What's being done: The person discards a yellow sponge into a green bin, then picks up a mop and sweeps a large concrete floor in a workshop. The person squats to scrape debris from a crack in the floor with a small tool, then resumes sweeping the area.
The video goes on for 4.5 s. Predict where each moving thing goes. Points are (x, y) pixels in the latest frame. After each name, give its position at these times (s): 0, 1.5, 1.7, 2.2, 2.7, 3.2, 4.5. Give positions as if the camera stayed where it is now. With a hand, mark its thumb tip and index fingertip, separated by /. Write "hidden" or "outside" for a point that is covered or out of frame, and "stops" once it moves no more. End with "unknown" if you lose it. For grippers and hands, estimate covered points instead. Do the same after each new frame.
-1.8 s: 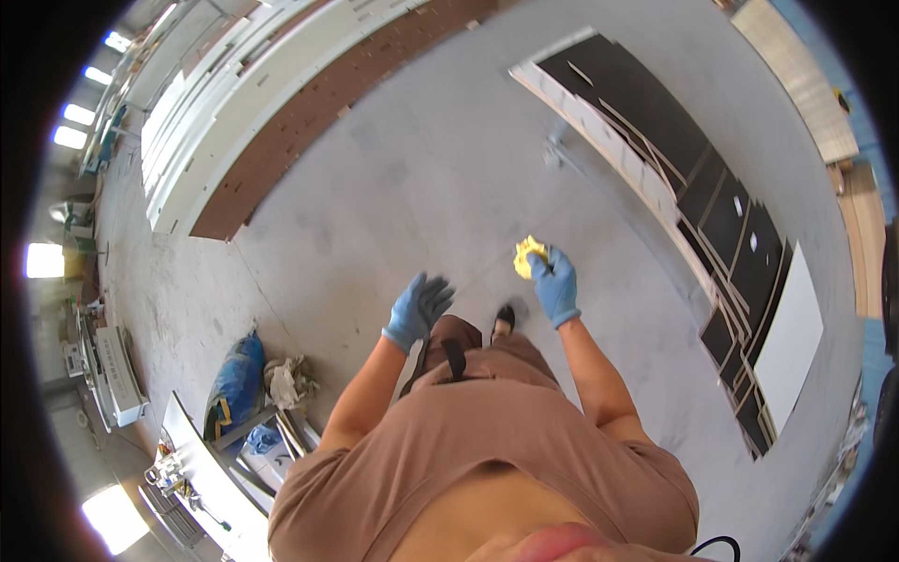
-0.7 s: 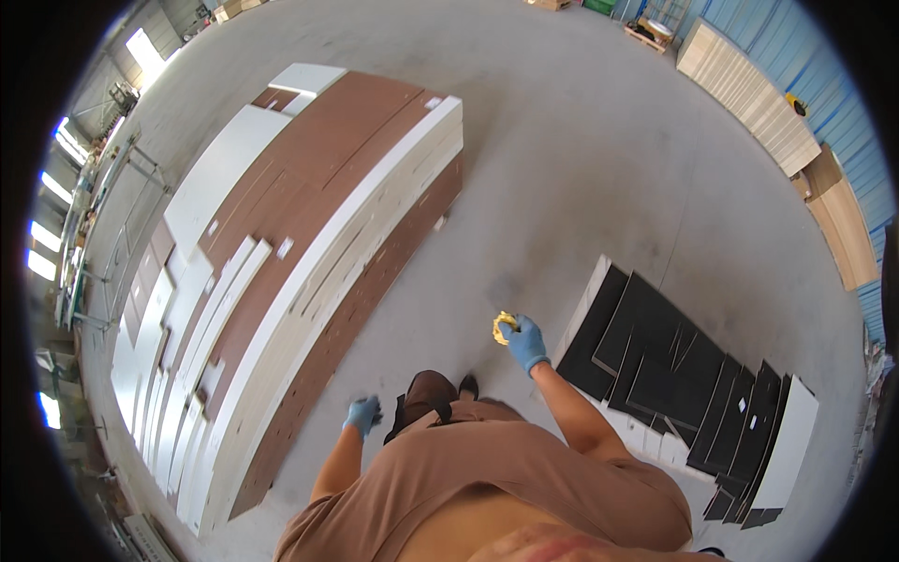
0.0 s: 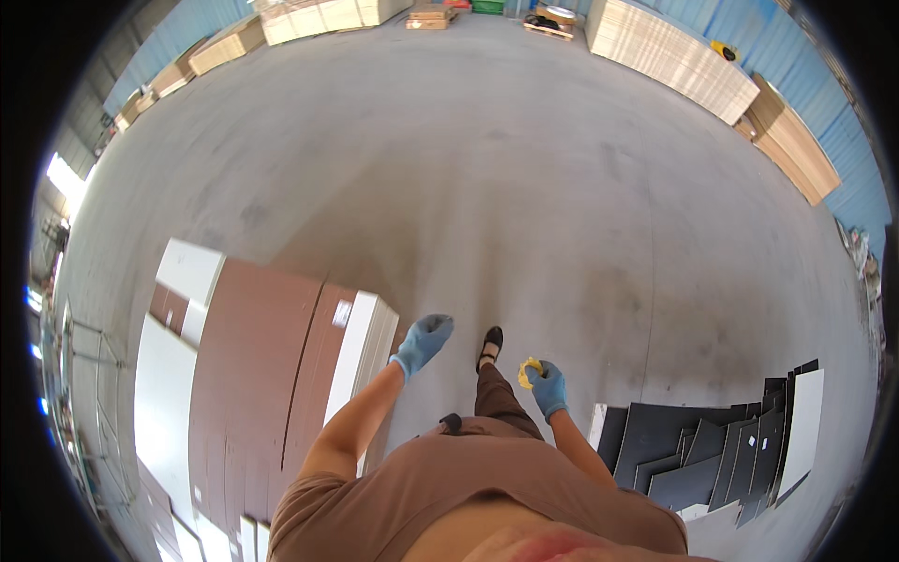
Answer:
crumpled yellow sponge: (528, 371) (495, 19) (491, 14) (498, 3) outside outside hidden
left hand: (450, 325)/(449, 323) (492, 16)/(493, 19) (488, 11)/(490, 14) (496, 0)/(496, 3) outside outside outside
right hand: (526, 367)/(530, 364) (494, 19)/(494, 18) (489, 13)/(491, 14) (498, 1)/(500, 5) outside outside outside

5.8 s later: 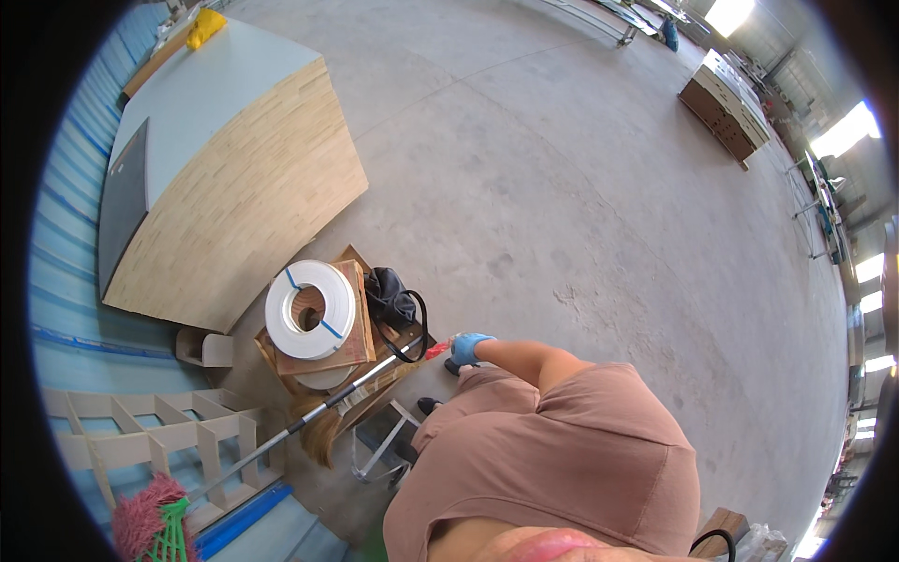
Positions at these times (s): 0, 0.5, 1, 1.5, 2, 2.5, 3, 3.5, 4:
mop with red and green head: (295, 427) (295, 427) (313, 418) (316, 424) (288, 402) (446, 288) (450, 150) (554, 207) (598, 279)
black handbag: (389, 296) (389, 296) (389, 296) (389, 296) (389, 296) (507, 235) (455, 273) stops
left hand: (257, 546)/(263, 556) outside (235, 453)/(240, 466) (234, 463)/(236, 460) (175, 471)/(172, 457) (353, 287)/(334, 268) (396, 1)/(383, 4) (530, 65)/(525, 70) (541, 223)/(538, 232)
right hand: (455, 356)/(457, 354) (479, 350)/(483, 350) (461, 363)/(463, 361) (461, 378)/(466, 371) (432, 348)/(423, 310) (539, 290)/(546, 248) (585, 244)/(601, 221) (612, 205)/(615, 192) (597, 256)/(599, 259)

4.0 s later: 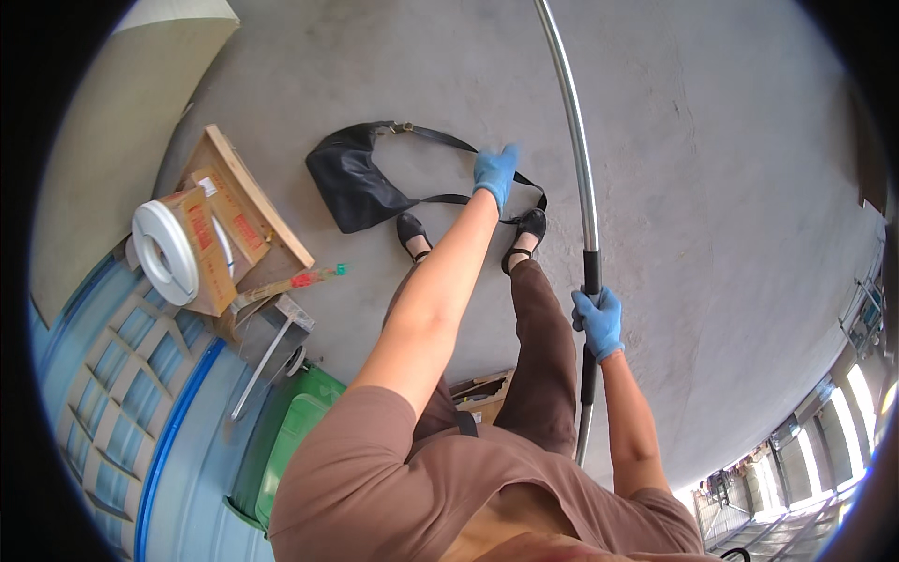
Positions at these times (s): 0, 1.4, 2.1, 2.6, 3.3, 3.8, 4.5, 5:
mop with red and green head: (590, 253) (583, 226) (568, 183) (447, 80) outside (325, 21) outside hidden
black handbag: (353, 180) (199, 290) hidden hidden hidden hidden hidden hidden
left hand: (518, 142)/(509, 151) (102, 427)/(93, 404) unknown
right hand: (575, 293)/(580, 295) (553, 294)/(554, 303) (528, 263)/(524, 275) (303, 140)/(307, 160) (186, 49)/(194, 64) (195, 47)/(214, 52) unknown

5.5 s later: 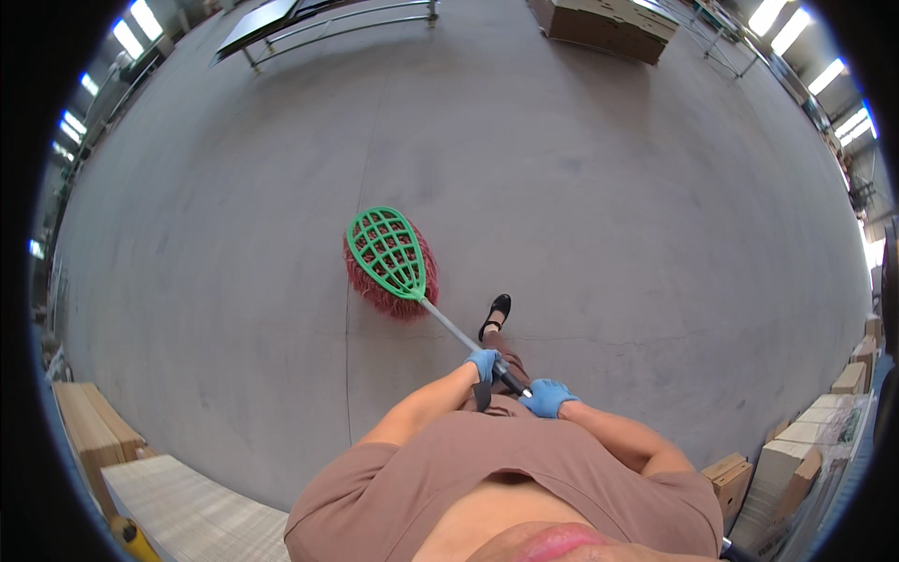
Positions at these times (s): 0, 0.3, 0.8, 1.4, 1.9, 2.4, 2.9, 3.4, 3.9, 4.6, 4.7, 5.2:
mop with red and green head: (479, 353) (496, 339) (447, 290) (458, 268) (473, 141) (585, 178) (535, 78) (517, 30) (545, 63) (471, 0) (484, 6) (504, 7)
left hand: (501, 350)/(502, 359) (510, 343)/(512, 343) (467, 304)/(468, 306) (469, 277)/(463, 288) (487, 169)/(492, 184) (614, 188)/(617, 200) (549, 102)/(549, 113) (529, 55)/(529, 62) (569, 69)/(564, 78) (491, 17)/(491, 20) (507, 15)/(507, 19) (522, 9)/(519, 14)
right hand: (526, 399)/(535, 399) (552, 389)/(558, 383) (505, 345)/(517, 341) (563, 380)/(569, 386) (537, 184)/(540, 196) (686, 261)/(694, 268) (621, 117)/(626, 125) (580, 57)/(584, 65) (626, 86)/(633, 97) (546, 5)/(551, 12) (562, 10)/(568, 17) (562, 5)/(569, 11)

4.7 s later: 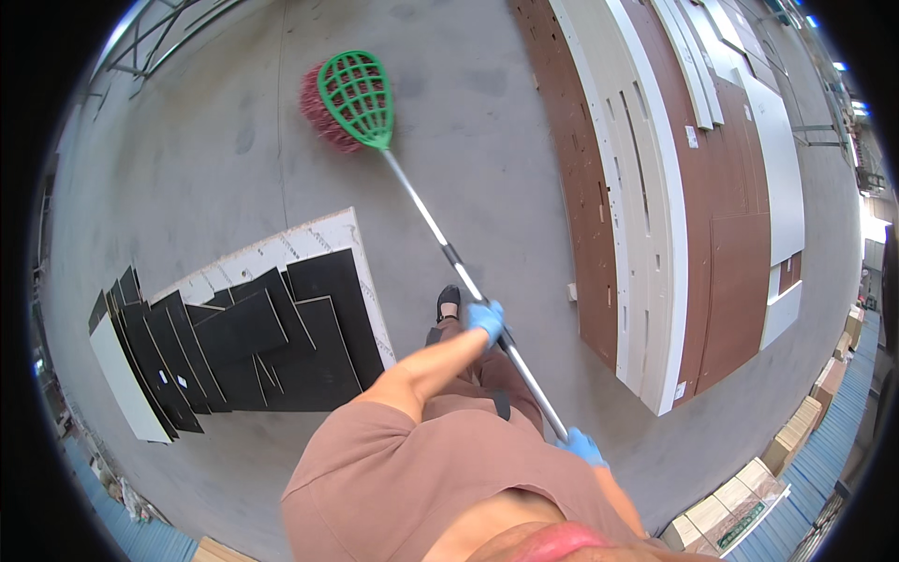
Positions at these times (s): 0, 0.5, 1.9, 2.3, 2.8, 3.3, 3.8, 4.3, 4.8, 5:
mop with red and green head: (451, 254) (517, 207) (500, 444) (517, 352) (463, 159) (510, 186) (430, 50) (369, 31) outside outside
left hand: (495, 303)/(491, 311) (545, 264)/(533, 272) (510, 488)/(503, 488) (518, 387)/(511, 390) (473, 197)/(473, 209) (526, 222)/(520, 231) (451, 84)/(454, 94) (396, 48)/(400, 52) outside/(421, 7) (403, 8)/(403, 17)
right hand: (558, 445)/(567, 443) (564, 443)/(573, 444) outside (514, 544)/(520, 545) (516, 374)/(520, 377) (557, 407)/(567, 414) (546, 155)/(554, 166) (494, 103)/(508, 108) (474, 32)/(493, 39) (449, 6)/(468, 12)

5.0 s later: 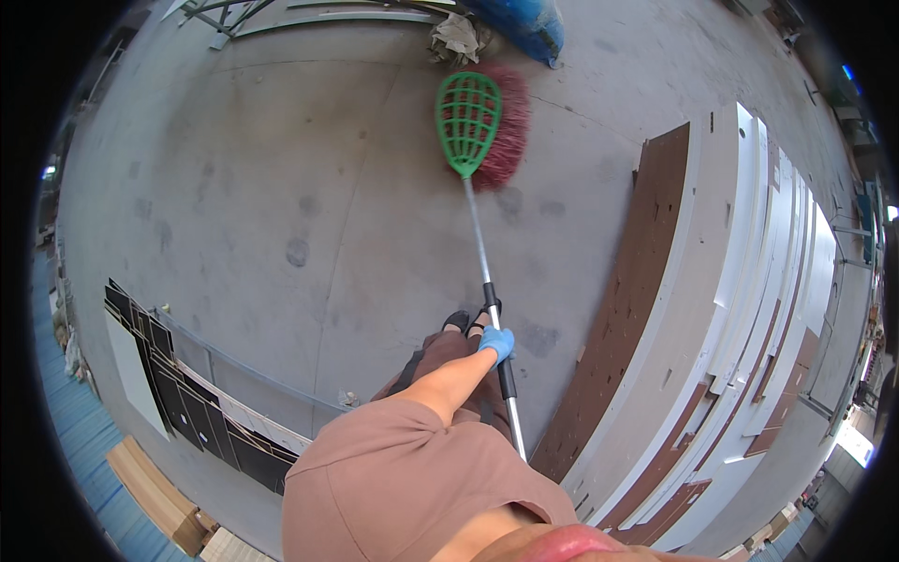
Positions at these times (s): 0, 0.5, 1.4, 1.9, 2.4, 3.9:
mop with red and green head: (490, 295) (432, 212) (296, 108) (436, 193) (598, 280) (387, 132)
left hand: (506, 330)/(502, 334) (457, 248)/(452, 254) (330, 127)/(332, 138) (483, 210)/(489, 217) (657, 302)/(659, 315) (425, 101)/(434, 94)
right hand: (519, 468)/(530, 467) (486, 403)/(504, 404) (368, 200)/(379, 205) (618, 363)/(624, 353) (776, 437)/(777, 426) outside

